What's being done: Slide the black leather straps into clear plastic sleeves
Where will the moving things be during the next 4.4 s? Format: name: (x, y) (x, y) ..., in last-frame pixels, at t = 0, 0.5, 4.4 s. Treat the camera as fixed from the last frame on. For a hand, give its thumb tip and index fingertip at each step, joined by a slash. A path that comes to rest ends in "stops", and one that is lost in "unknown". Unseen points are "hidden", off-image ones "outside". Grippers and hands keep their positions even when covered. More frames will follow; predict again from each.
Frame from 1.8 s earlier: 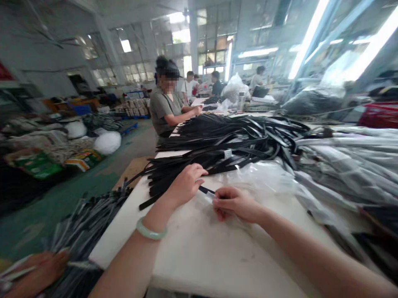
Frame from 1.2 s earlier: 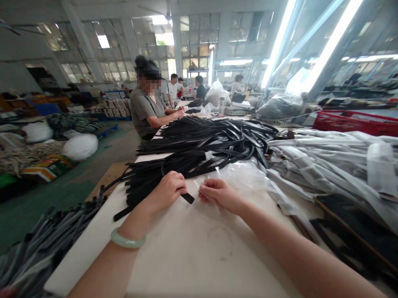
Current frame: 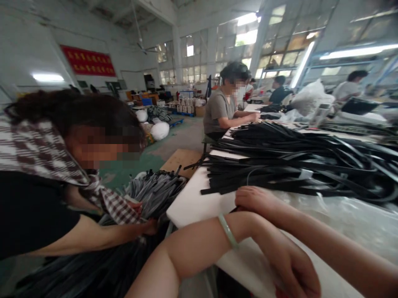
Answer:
black leather strap: (236, 209) (318, 200) (309, 209)
clear plastic sleeve: (291, 202) (285, 209) (286, 201)
left hand: (333, 286)/(308, 275) (292, 209)/(288, 209) (293, 205)/(279, 192)
right hand: (237, 206)/(239, 211) (335, 212)/(329, 211) unknown

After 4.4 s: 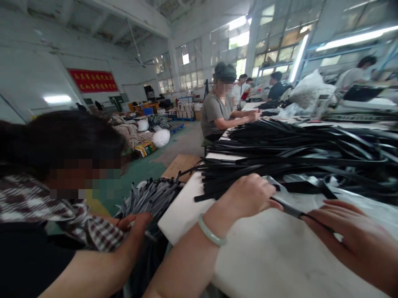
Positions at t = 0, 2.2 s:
black leather strap: (302, 215) (308, 200)

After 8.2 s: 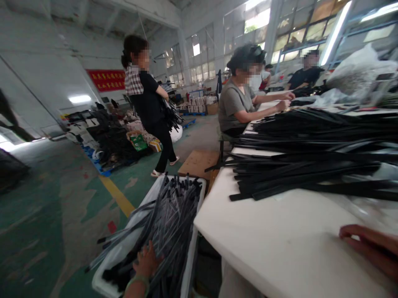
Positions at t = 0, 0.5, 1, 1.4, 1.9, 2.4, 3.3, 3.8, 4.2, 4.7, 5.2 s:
clear plastic sleeve: hidden hidden outside (397, 207) (362, 184) (352, 175) outside (383, 208) (315, 225) (284, 202) (341, 196)
black leather strap: hidden hidden hidden hidden hidden hidden hidden hidden hidden (331, 166) outside
left hand: (162, 260)/(155, 246) (206, 188)/(201, 168) outside/(397, 239) outside/(378, 208) (320, 177)/(313, 180) (382, 183)/(354, 186) outside outside/(386, 206) (310, 216)/(293, 218) (279, 195)/(274, 197) (349, 204)/(344, 197)

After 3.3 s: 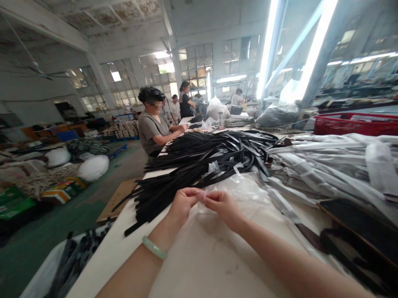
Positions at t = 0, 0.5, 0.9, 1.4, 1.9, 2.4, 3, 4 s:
clear plastic sleeve: (201, 197) (196, 202) (158, 237) (153, 224) (189, 200) (188, 201) (197, 214) (191, 232)
black leather strap: hidden hidden hidden (181, 182) (210, 201) (209, 204) (222, 190) (225, 194)
left hand: (208, 195)/(206, 197) (204, 198)/(195, 201) (152, 232)/(149, 238) (149, 220)/(147, 223) (191, 204)/(191, 199) (190, 205)/(191, 197) (195, 215)/(202, 208) (201, 222)/(192, 216)
right hand: (200, 196)/(203, 208) (201, 207)/(197, 205) (168, 200)/(161, 196) (184, 187)/(183, 192) (210, 201)/(212, 208) (210, 204)/(212, 210) (205, 217)/(209, 219) (196, 232)/(202, 224)

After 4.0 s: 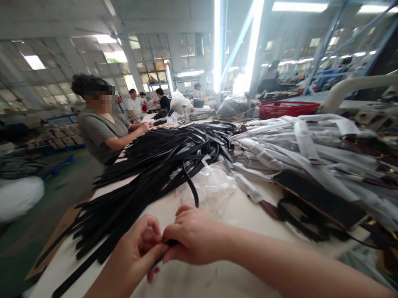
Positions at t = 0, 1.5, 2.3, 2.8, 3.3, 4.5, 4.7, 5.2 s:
clear plastic sleeve: (157, 262) (112, 273) (160, 220) (139, 239) (102, 255) (101, 249) (110, 251) (129, 266)
black leather strap: (194, 197) (198, 189) (181, 211) (193, 184) (190, 185) (179, 211) (197, 184) (205, 188)
left hand: (168, 244)/(158, 238) outside (149, 215)/(151, 224) (163, 218)/(164, 229) (160, 215)/(164, 225) (154, 209)/(153, 219) (156, 218)/(162, 221) outside
right hand: (162, 261)/(172, 244) (172, 216)/(178, 220) (181, 208)/(187, 215) (175, 219)/(180, 223) (176, 223)/(180, 225) (179, 206)/(182, 212) (174, 222)/(166, 213) (183, 218)/(184, 226)

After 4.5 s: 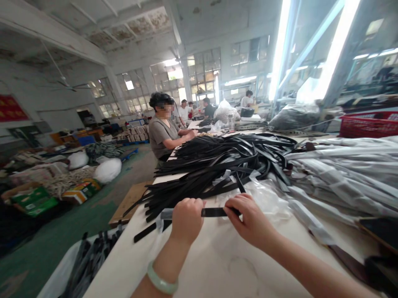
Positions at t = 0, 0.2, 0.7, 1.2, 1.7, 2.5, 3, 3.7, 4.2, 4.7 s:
clear plastic sleeve: (165, 217) (170, 221) (183, 238) (157, 230) (155, 233) (163, 220) (158, 217) (166, 211) (163, 213) (164, 216)
black leather strap: (224, 212) (245, 193) (252, 199) (251, 197) (246, 193) (236, 195) (217, 210) (216, 215) (218, 208) (217, 215)
left hand: (202, 202)/(199, 211) (203, 211)/(206, 216) (160, 259)/(152, 261) (96, 230)/(90, 236) (210, 221)/(207, 230) (201, 215)/(201, 218) (189, 209)/(193, 213) (200, 209)/(197, 216) (200, 212)/(203, 215) (202, 213)/(205, 219)
right hand: (226, 207)/(227, 214) (220, 219)/(213, 209) (227, 220)/(227, 228) (225, 216)/(226, 224) (224, 215)/(226, 218) (217, 215)/(222, 225) (227, 204)/(233, 215) (224, 214)/(225, 222) (232, 207)/(229, 212) (226, 211)/(228, 219)

